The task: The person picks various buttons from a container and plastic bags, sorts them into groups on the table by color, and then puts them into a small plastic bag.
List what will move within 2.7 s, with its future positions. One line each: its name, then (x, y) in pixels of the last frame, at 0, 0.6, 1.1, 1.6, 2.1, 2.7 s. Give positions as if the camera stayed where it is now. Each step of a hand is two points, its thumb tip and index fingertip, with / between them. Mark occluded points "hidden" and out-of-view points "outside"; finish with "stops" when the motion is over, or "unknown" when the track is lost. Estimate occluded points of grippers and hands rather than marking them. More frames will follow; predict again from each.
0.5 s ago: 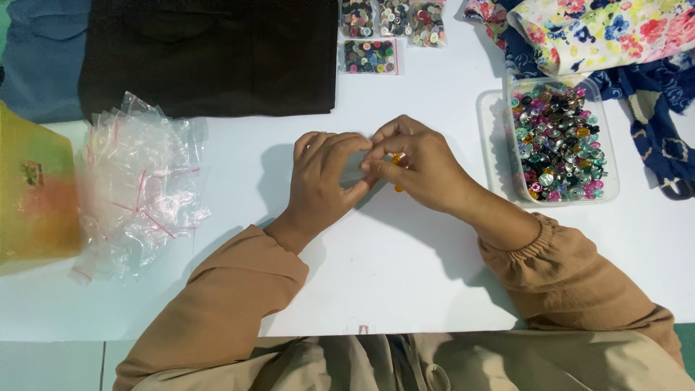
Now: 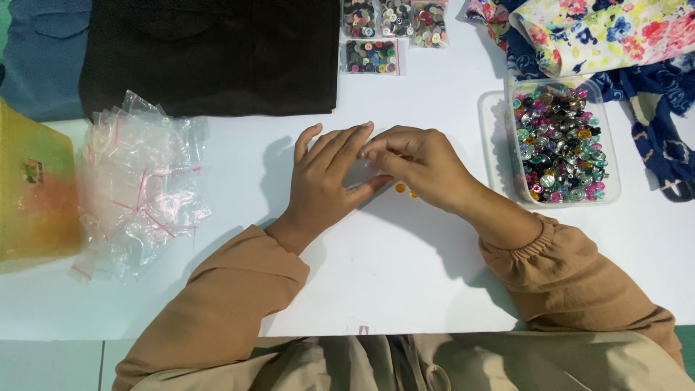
small clear zip bag: (362, 168) (362, 171) (360, 171) (358, 171) (351, 162) (348, 158)
left hand: (392, 177)/(374, 127) (385, 178)/(377, 134) (381, 179)/(372, 136) (384, 182)/(370, 136) (377, 171)/(365, 133) (376, 168)/(363, 129)
right hand: (371, 158)/(361, 160) (367, 161)/(370, 151) (374, 156)/(377, 153) (379, 161)/(373, 149) (400, 155)/(392, 148) (397, 157)/(393, 147)

